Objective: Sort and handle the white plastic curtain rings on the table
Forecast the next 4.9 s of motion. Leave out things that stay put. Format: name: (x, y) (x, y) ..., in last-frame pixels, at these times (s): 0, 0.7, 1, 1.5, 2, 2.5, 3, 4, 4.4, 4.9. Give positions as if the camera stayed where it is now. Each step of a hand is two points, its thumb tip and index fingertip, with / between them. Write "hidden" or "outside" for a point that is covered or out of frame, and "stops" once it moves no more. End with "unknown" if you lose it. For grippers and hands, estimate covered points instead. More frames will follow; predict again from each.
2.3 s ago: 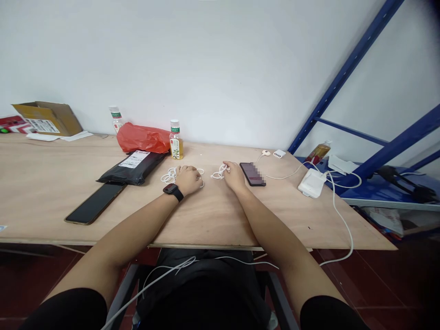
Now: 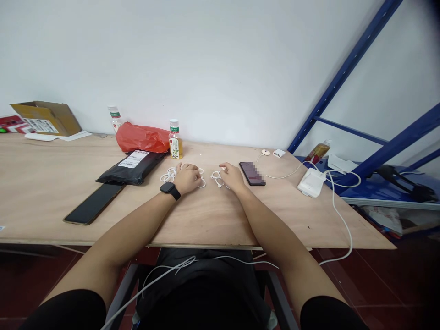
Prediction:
white plastic curtain ring: (201, 182) (210, 184) (213, 181) (217, 182) hidden hidden hidden hidden hidden hidden
white plastic curtain ring: hidden hidden hidden (201, 173) (207, 173) (209, 181) (209, 183) (215, 179) (211, 182) hidden
left hand: (200, 179)/(200, 180) (211, 179)/(210, 179) (210, 177)/(209, 177) (202, 178)/(203, 181) (207, 175)/(210, 169) (211, 178)/(209, 180) (211, 179)/(209, 181) (203, 173)/(205, 173) (197, 180)/(197, 179) (204, 172)/(204, 174)
right hand: (222, 171)/(218, 167) (213, 177)/(209, 181) (214, 174)/(211, 178) (221, 170)/(218, 165) (210, 175)/(207, 175) (212, 178)/(211, 182) (212, 179)/(213, 184) (219, 171)/(218, 178) (215, 173)/(219, 176) (211, 177)/(207, 171)

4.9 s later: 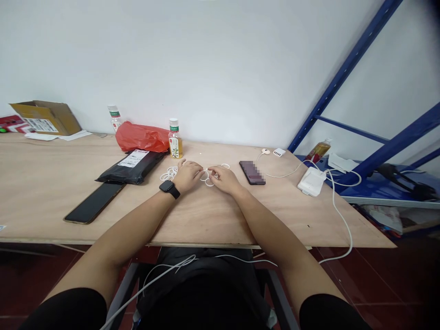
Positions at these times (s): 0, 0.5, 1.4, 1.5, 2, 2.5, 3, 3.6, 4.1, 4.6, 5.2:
white plastic curtain ring: hidden hidden hidden hidden (193, 175) (195, 178) (203, 168) (209, 173) (210, 178) stops
left hand: (204, 172)/(204, 174) (209, 176)/(208, 178) (199, 170)/(199, 171) (194, 171)/(192, 171) (194, 173)/(192, 176) (197, 177)/(193, 179) (200, 170)/(201, 171) (206, 171)/(205, 175) (209, 175)/(207, 178) (210, 175)/(209, 179) (194, 179)/(197, 178)
right hand: (211, 176)/(207, 170) (210, 176)/(212, 182) (218, 173)/(218, 179) (219, 173)/(220, 179) (218, 173)/(215, 170) (216, 174)/(213, 172) (214, 174)/(211, 170) (211, 174)/(212, 175) (216, 175)/(214, 179) (216, 175)/(212, 179) (222, 171)/(215, 167)

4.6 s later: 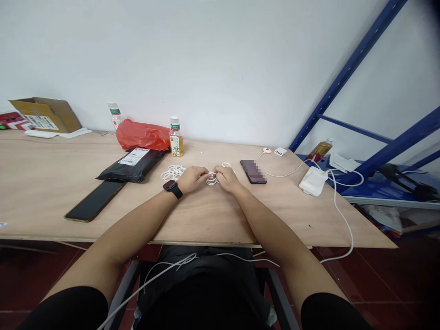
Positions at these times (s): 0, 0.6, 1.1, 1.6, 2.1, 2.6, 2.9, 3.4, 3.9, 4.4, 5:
white plastic curtain ring: hidden hidden (197, 179) (205, 175) (207, 172) (207, 173) (207, 173) (206, 172) (206, 173) (206, 173) (215, 175)
left hand: (211, 174)/(209, 178) (195, 178)/(198, 176) (196, 175)/(197, 176) (207, 173)/(208, 172) (205, 173)/(210, 170) (206, 173)/(210, 173) (205, 172)/(208, 173) (202, 172)/(208, 170) (201, 172)/(208, 172) (200, 170)/(208, 170) (191, 181)/(192, 178)
right hand: (217, 174)/(213, 178) (223, 170)/(216, 166) (220, 170)/(214, 168) (207, 176)/(205, 173) (208, 175)/(208, 175) (208, 174)/(208, 175) (207, 174)/(209, 175) (206, 177)/(209, 176) (205, 178)/(208, 178) (205, 178)/(208, 179) (214, 170)/(219, 173)

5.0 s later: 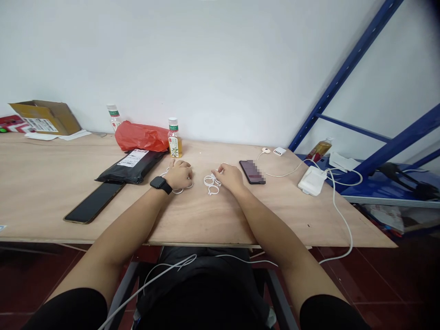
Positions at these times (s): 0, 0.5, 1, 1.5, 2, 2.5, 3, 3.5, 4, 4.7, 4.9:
white plastic curtain ring: hidden (204, 174) (205, 173) (204, 173) (204, 175) (212, 167) (218, 172) hidden hidden hidden hidden
white plastic curtain ring: hidden hidden hidden hidden hidden hidden hidden (190, 175) (208, 173) (212, 176) (212, 173)
left hand: (190, 181)/(191, 179) (203, 172)/(204, 172) (205, 172)/(207, 169) (201, 172)/(205, 171) (200, 172)/(204, 172) (195, 166)/(198, 165) (190, 170)/(188, 173) (192, 164)/(192, 166) (207, 172)/(208, 172) (212, 178)/(210, 177) (206, 170)/(205, 169)
right hand: (213, 170)/(218, 173) (206, 176)/(208, 173) (207, 174)/(209, 176) (207, 175)/(207, 177) (206, 177)/(207, 178) (212, 171)/(213, 171) (211, 171)/(213, 174) (210, 172)/(210, 173) (209, 174)/(208, 171) (214, 176)/(212, 177) (218, 172)/(215, 172)

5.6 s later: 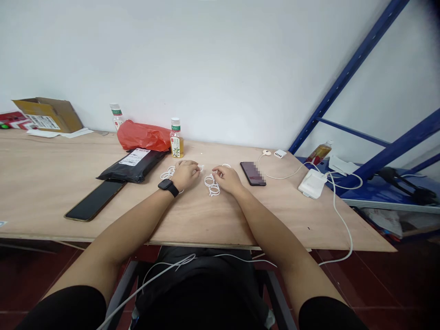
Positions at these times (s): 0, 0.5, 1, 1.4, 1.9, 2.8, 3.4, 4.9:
white plastic curtain ring: (200, 168) (210, 173) (214, 176) (214, 177) (214, 175) hidden hidden hidden
white plastic curtain ring: hidden hidden hidden hidden hidden (199, 170) (207, 171) (210, 175)
left hand: (199, 171)/(199, 173) (210, 179)/(209, 180) (212, 180)/(213, 180) (211, 179)/(215, 181) (208, 173)/(210, 172) (198, 165)/(198, 166) (206, 169)/(208, 167) (208, 175)/(208, 175)

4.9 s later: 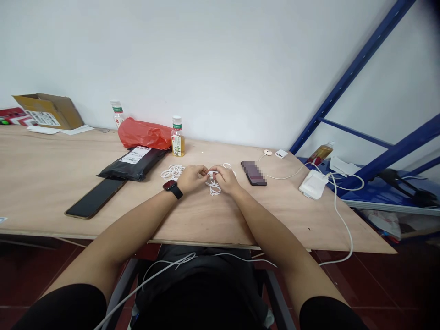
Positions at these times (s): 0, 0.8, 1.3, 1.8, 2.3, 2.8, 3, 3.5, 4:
white plastic curtain ring: hidden hidden (209, 168) (205, 170) (211, 172) (213, 177) (214, 180) (206, 180) (206, 180)
left hand: (209, 175)/(208, 175) (189, 172)/(188, 176) (204, 168)/(209, 169) (199, 167)/(205, 167) (208, 173)/(210, 170) (211, 177)/(214, 178) (213, 177)/(216, 178) (180, 167)/(179, 168) (187, 162)/(189, 164)
right hand: (217, 174)/(208, 173) (217, 170)/(215, 173) (211, 174)/(209, 166) (207, 177)/(206, 167) (211, 172)/(211, 176) (215, 176)/(212, 178) (217, 175)/(212, 179) (226, 169)/(219, 165) (218, 170)/(213, 169)

